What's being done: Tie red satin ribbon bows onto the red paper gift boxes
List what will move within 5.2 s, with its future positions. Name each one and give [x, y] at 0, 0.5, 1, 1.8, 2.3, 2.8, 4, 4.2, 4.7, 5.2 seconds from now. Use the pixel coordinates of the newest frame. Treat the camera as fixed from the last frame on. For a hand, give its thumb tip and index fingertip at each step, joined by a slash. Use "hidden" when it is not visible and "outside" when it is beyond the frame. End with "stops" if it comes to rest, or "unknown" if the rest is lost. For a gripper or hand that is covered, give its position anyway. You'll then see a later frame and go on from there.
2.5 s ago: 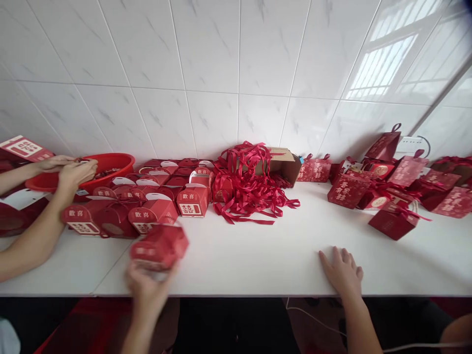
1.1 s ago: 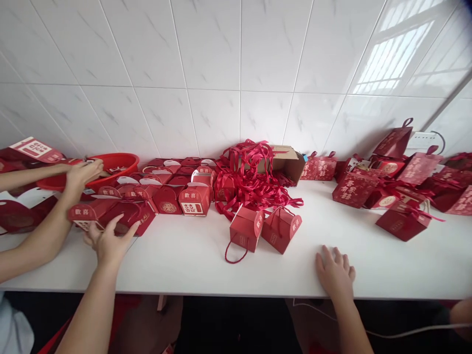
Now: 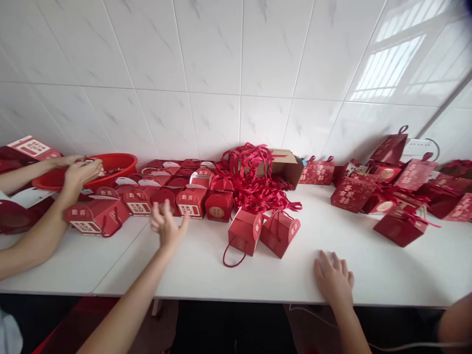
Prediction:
red paper gift box with cord handle: [280, 233] [280, 233] [280, 233] [269, 232] [235, 235] [226, 236] [226, 236] [226, 236] [228, 232] [229, 234]
red paper gift box with cord handle: [245, 232] [245, 232] [245, 232] [245, 232] [207, 221] [202, 223] stops
red paper gift box with cord handle: [96, 215] [107, 217] [131, 217] [175, 218] stops
red satin ribbon: hidden hidden hidden hidden hidden hidden [323, 290] [293, 253] [299, 262] [299, 262]
left hand: [188, 213]/[166, 201] [119, 213]/[106, 209] unknown
right hand: [318, 261]/[323, 253] [318, 262]/[323, 254] [318, 261]/[322, 253] [268, 239]/[292, 221] [241, 251]/[255, 224] [267, 235]/[263, 223] [344, 234]/[348, 225] [288, 228]/[288, 226] [249, 223]/[254, 224] [246, 225]/[251, 225]

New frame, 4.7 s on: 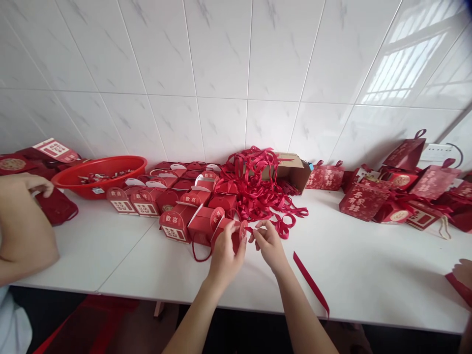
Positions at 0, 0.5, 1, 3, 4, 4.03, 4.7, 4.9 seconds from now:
red paper gift box with cord handle: [231, 237] [232, 239] [243, 258] [247, 276] [249, 281] stops
red satin ribbon: [304, 272] [304, 273] [306, 276] [292, 308] [271, 288] [271, 288] [232, 259] [249, 257]
left hand: [245, 238]/[239, 222] [243, 244]/[247, 226] [256, 270]/[258, 248] [230, 252]/[229, 248] [229, 262]/[228, 250] [229, 263]/[229, 249] [176, 264]/[169, 255] [228, 258]/[229, 252]
right hand: [252, 229]/[258, 229] [249, 230]/[254, 231] [263, 250]/[265, 251] [295, 272]/[285, 282] [248, 252]/[246, 263] [248, 251]/[246, 263] [288, 280]/[285, 270] [276, 278]/[273, 262]

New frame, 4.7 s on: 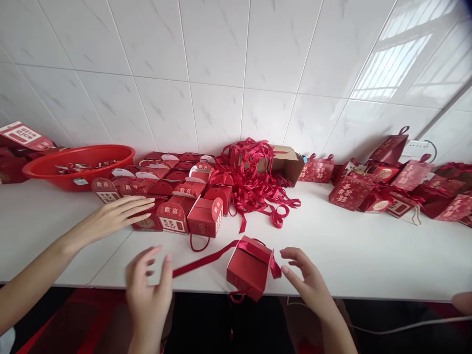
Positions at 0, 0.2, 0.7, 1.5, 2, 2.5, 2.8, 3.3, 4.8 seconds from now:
red paper gift box with cord handle: [249, 267] [248, 265] [252, 257] stops
red satin ribbon: [229, 248] [245, 246] [239, 241] [236, 245] [244, 241] [251, 241] [247, 242] [258, 241] [258, 250]
left hand: [173, 254]/[165, 246] [225, 247]/[226, 241] [228, 273]/[232, 272] [201, 252]/[204, 255] [209, 260]/[211, 254] [208, 258]/[210, 258] [190, 248]/[189, 246] [220, 198]/[217, 196] [248, 192]/[248, 195]
right hand: [283, 265]/[280, 256] [272, 263]/[268, 249] [280, 254]/[277, 270] [296, 233]/[297, 234] [298, 238]/[299, 238] [299, 242]/[298, 241] [310, 234]/[310, 232] [306, 200]/[302, 201] [292, 199]/[291, 201]

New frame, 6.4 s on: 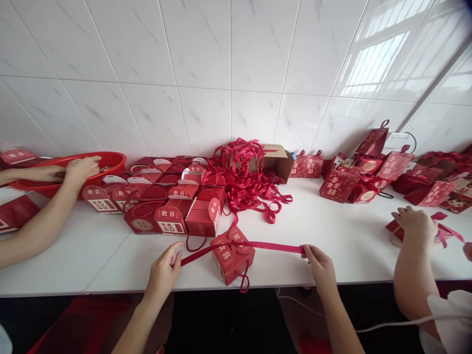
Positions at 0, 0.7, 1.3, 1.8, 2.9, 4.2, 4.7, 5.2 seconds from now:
left hand: [181, 252]/[184, 246] [226, 244]/[222, 234] [213, 223]/[217, 221] [242, 201]/[247, 203] [242, 245]/[243, 250] [238, 241]/[233, 252] [229, 239]/[217, 248] [229, 239]/[216, 248]
right hand: [308, 247]/[301, 252] [257, 246]/[250, 244] [285, 239]/[271, 241] [263, 201]/[256, 208] [236, 255]/[233, 240] [241, 254]/[232, 238] [246, 239]/[244, 236] [266, 232]/[262, 229]

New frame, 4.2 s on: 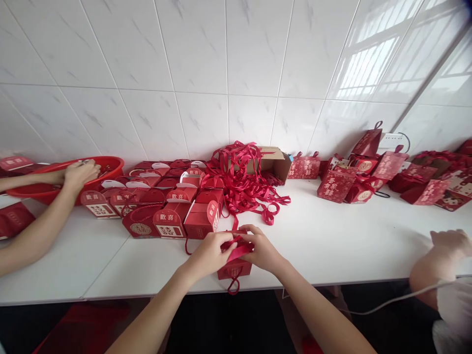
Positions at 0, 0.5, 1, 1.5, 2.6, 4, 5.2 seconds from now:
red satin ribbon: [237, 248] [234, 239] [236, 245] [238, 244] [237, 243] [235, 246] [234, 247]
left hand: [236, 243]/[232, 254] [227, 241]/[216, 250] [227, 241]/[215, 250] [227, 243]/[218, 253] [219, 253]/[222, 239] [195, 281]/[195, 268] [204, 211]/[213, 207]
right hand: [239, 256]/[231, 240] [244, 241]/[242, 238] [264, 233]/[260, 230] [293, 223]/[286, 226] [278, 193]/[275, 201] [260, 196]/[266, 204] [257, 193]/[261, 200]

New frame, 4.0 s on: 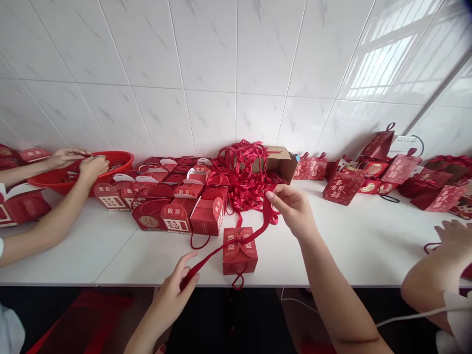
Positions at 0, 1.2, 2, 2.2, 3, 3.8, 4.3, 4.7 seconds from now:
red paper gift box with cord handle: [240, 251] [240, 251] [227, 262] [226, 263] [239, 255] [244, 251] stops
red satin ribbon: [240, 242] [239, 243] [231, 245] [229, 245] [242, 236] [243, 241] stops
left hand: [200, 274]/[199, 262] [210, 207]/[218, 203] [218, 195]/[218, 205] [221, 198]/[222, 193] [232, 186]/[227, 185] [215, 237]/[210, 233] [235, 239]/[225, 249] [234, 240]/[228, 243]
right hand: [267, 193]/[271, 202] [264, 191]/[267, 198] [261, 191]/[263, 200] [258, 190]/[260, 198] [256, 183]/[260, 190] [273, 223]/[274, 219] [255, 247]/[266, 248] [260, 244]/[268, 252]

